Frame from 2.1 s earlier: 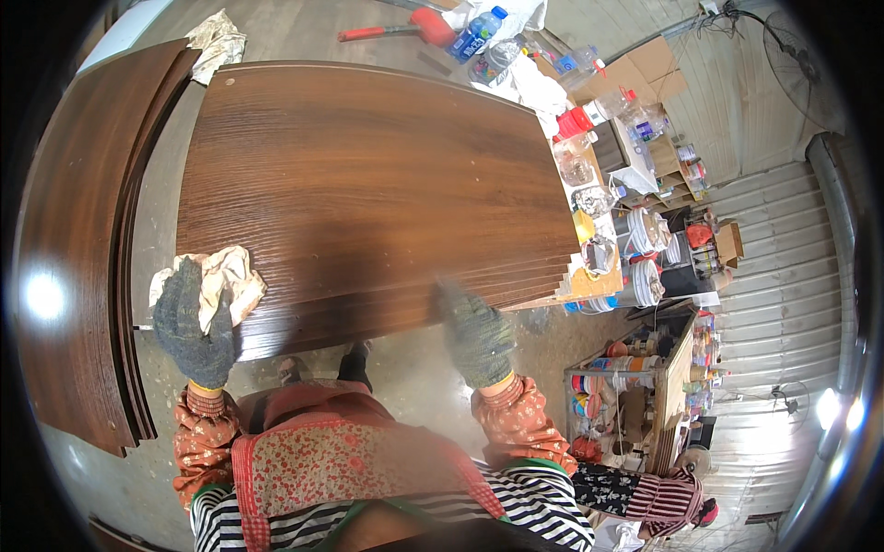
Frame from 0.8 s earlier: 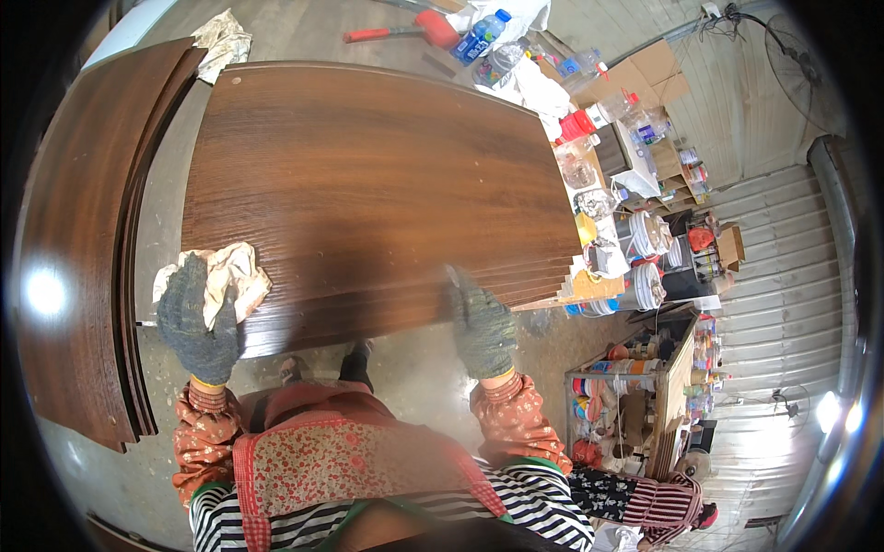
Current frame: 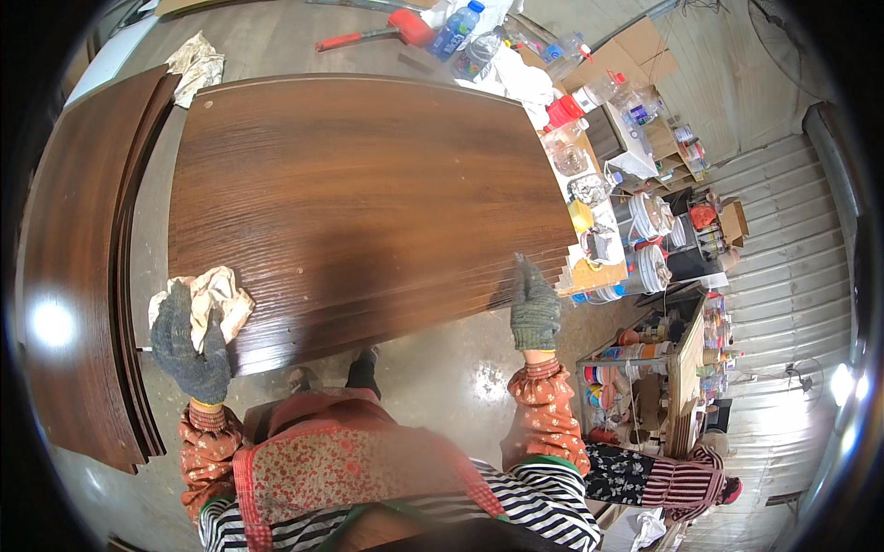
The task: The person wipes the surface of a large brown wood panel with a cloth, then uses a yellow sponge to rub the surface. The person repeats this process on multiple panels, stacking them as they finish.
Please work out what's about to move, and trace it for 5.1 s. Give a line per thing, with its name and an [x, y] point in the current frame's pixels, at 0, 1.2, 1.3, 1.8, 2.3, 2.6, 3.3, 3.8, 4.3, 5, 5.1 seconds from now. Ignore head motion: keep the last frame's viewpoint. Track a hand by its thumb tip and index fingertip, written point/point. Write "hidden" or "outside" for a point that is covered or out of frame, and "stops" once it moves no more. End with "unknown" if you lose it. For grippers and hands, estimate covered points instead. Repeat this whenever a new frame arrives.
crumpled cream wiping cloth: [214, 302] [218, 299] [221, 295] [212, 295] [193, 298] [189, 296] stops
small metal scraper blade: [519, 261] [356, 286] [365, 276] [341, 266] hidden hidden hidden hidden hidden hidden hidden
left hand: [205, 318]/[181, 288] [219, 311]/[194, 283] [219, 307]/[198, 281] [212, 309]/[185, 285] [195, 311]/[168, 294] [190, 308]/[165, 296] [189, 315]/[162, 302] [185, 313]/[157, 304] [190, 317]/[166, 302] [188, 319]/[160, 306] [187, 317]/[159, 306]
right hand: [520, 274]/[523, 258] [360, 317]/[351, 284] [376, 294]/[367, 269] [354, 270]/[338, 266] [342, 287]/[341, 282] [338, 283]/[330, 279] [308, 272]/[307, 265] [281, 258]/[267, 256] [311, 271]/[308, 267] [306, 285]/[299, 271] [304, 270]/[303, 255]

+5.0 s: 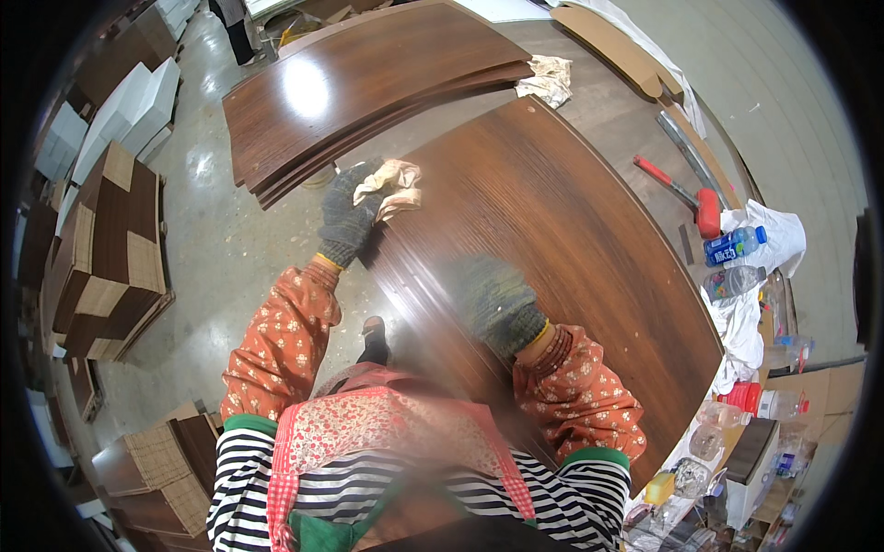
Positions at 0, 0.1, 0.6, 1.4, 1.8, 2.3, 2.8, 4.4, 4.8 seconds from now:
crumpled cream wiping cloth: [391, 186] [391, 186] [392, 185] [464, 244] [334, 174] [351, 184] [305, 345] [329, 346] [317, 210]
small metal scraper blade: hidden hidden hidden [573, 168] [585, 178] [575, 178] [499, 169] hidden hidden
left hand: [380, 193]/[377, 165] [381, 192]/[376, 164] [379, 190]/[377, 164] [486, 310]/[516, 292] [337, 162]/[339, 164] [366, 199]/[368, 180] [305, 335]/[312, 345] [327, 340]/[327, 344] [319, 227]/[310, 200]
right hand: [460, 280]/[467, 269] [471, 270]/[482, 264] [455, 252]/[459, 237] [563, 183]/[577, 156] [586, 184]/[588, 174] [573, 186]/[574, 174] [496, 179]/[493, 169] [472, 150]/[490, 164] [512, 174]/[513, 172]

